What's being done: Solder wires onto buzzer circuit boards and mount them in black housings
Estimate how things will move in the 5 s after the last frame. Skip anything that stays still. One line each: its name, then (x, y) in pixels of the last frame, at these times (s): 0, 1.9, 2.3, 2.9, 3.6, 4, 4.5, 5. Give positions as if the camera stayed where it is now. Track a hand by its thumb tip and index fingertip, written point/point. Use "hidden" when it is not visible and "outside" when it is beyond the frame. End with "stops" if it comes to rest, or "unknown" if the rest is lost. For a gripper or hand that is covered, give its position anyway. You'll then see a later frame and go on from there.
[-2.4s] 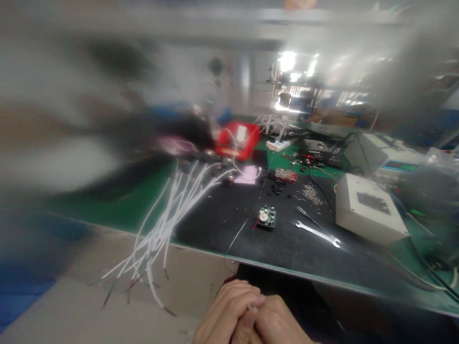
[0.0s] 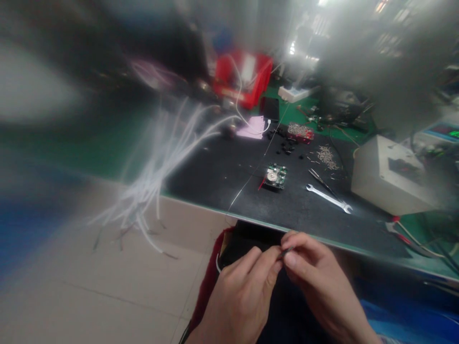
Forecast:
white cable with red and black leads: (280, 255) (307, 235) (326, 242) (344, 259) (342, 260) stops
red-handled cutting pliers: (397, 229) hidden (429, 253) (387, 269) (377, 274) (374, 275) stops
left hand: (277, 266)/(286, 251) (308, 240)/(312, 239) (327, 245)/(333, 255) (348, 263)/(350, 274) (347, 262)/(347, 285) (346, 264)/(348, 285) (346, 264)/(349, 286) (345, 267)/(346, 285)
right hand: (286, 256)/(286, 251) (419, 242)/(419, 238) outside/(417, 253) (369, 289)/(352, 272) (369, 298)/(347, 272) (368, 299)/(346, 275) (369, 298)/(346, 275) (363, 294)/(353, 294)

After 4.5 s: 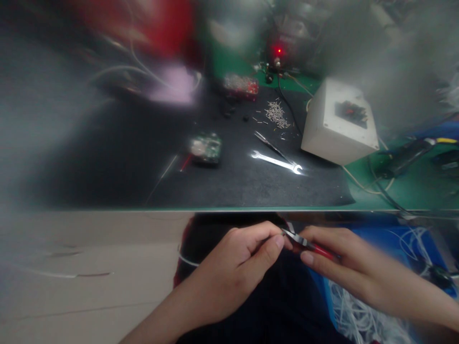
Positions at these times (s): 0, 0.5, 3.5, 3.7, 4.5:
white cable with red and black leads: (282, 233) (283, 234) hidden hidden (230, 214)
red-handled cutting pliers: (307, 244) (307, 245) (314, 176) stops
small red and silver ring: hidden hidden hidden (244, 75) (242, 205)
right hand: (309, 262)/(293, 241) (304, 260)/(297, 259) (249, 75)/(255, 76) (242, 78)/(247, 85) (246, 202)/(240, 203)

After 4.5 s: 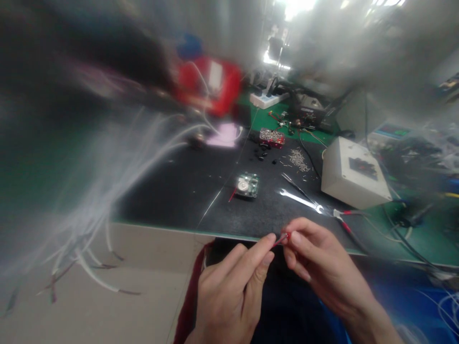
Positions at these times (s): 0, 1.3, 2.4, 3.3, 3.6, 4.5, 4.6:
white cable with red and black leads: (276, 243) (275, 258) (273, 271) (264, 279) (256, 250) (209, 242) (209, 243)
small black grommet: hidden hidden hidden hidden (246, 255) (209, 236) (209, 236)
small red and silver ring: (285, 236) (285, 258) (277, 270) (265, 278) (253, 252) (209, 229) (209, 229)
buzzer circuit board in black housing: (247, 185) (247, 185) (247, 185) (247, 185) (247, 185) (263, 211) (265, 215)
left hand: (263, 259)/(274, 239) (265, 265)/(274, 257) (262, 280)/(278, 274) (258, 282)/(268, 287) (242, 258)/(252, 247) (231, 243)/(218, 219) (238, 245)/(221, 212)
right hand: (290, 234)/(283, 234) (290, 261)/(290, 264) (284, 282)/(278, 280) (272, 288)/(270, 296) (267, 247)/(258, 236) (268, 229)/(258, 191) (271, 237)/(263, 195)

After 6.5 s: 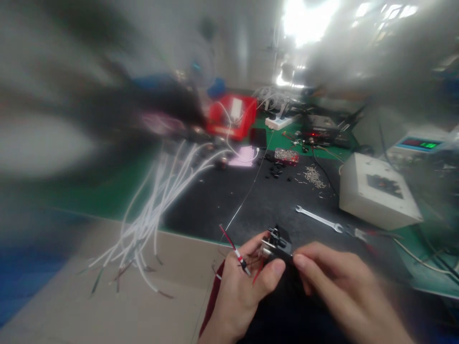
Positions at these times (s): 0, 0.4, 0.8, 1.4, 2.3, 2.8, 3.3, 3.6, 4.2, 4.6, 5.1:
white cable with red and black leads: (245, 269) (239, 250) (245, 254) (241, 249) (231, 252) (242, 263) (267, 238) (283, 252) (287, 253) (285, 251) (278, 260)
small black grommet: (243, 265) (240, 253) (247, 257) (243, 255) (240, 253) (239, 252) hidden hidden hidden hidden (274, 262)
small red and silver ring: (240, 259) (238, 248) (244, 252) (241, 249) hidden hidden hidden hidden hidden hidden (283, 256)
buzzer circuit board in black housing: (278, 246) (271, 233) (280, 238) (275, 238) (249, 225) (259, 235) (317, 232) (309, 236) (309, 239) (312, 239) (309, 249)
thin dark metal hand tool: (288, 254) (289, 247) (297, 249) (292, 249) (294, 230) (315, 200) stops
left hand: (282, 263)/(275, 235) (276, 240)/(275, 233) (284, 249)/(281, 237) (278, 246)/(276, 239) (239, 220)/(258, 232) (238, 221)/(279, 249) (267, 247)/(273, 239) (282, 265)/(291, 246) (282, 266)/(290, 250) (279, 265)/(288, 251) (281, 265)/(287, 246)
right hand: (297, 263)/(294, 270) (300, 263)/(296, 251) (306, 269)/(298, 252) (303, 269)/(296, 252) (316, 236)/(313, 260) (311, 220)/(311, 207) (320, 223)/(308, 220) (326, 224)/(303, 212) (321, 235)/(307, 218) (317, 244)/(310, 218) (308, 262)/(303, 231)

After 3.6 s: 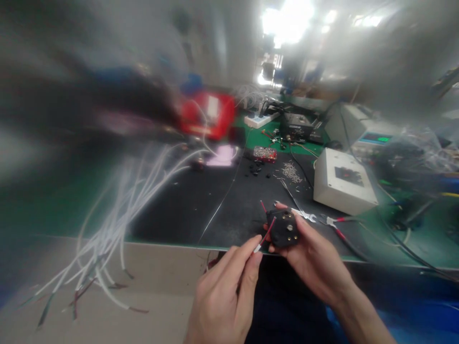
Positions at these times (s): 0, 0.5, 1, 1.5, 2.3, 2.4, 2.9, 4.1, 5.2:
white cable with red and black leads: (257, 248) (262, 248) (261, 247) (254, 256) (249, 273) (248, 273) (260, 264) (258, 268) (248, 265)
buzzer circuit board in black housing: (283, 229) (281, 233) (284, 232) (281, 242) (285, 257) (284, 259) (279, 255) (280, 262) (281, 251)
left hand: (257, 261)/(265, 242) (257, 262)/(265, 245) (256, 261)/(263, 247) (257, 262)/(263, 242) (258, 270)/(269, 266) (256, 270)/(268, 266) (259, 272)/(268, 262) (252, 271)/(262, 262) (259, 263)/(265, 259)
right hand: (299, 216)/(279, 207) (293, 227)/(282, 212) (289, 236)/(285, 213) (281, 254)/(278, 225) (272, 276)/(277, 235) (271, 276)/(276, 235) (278, 270)/(276, 239) (272, 274)/(271, 241) (274, 268)/(278, 224)

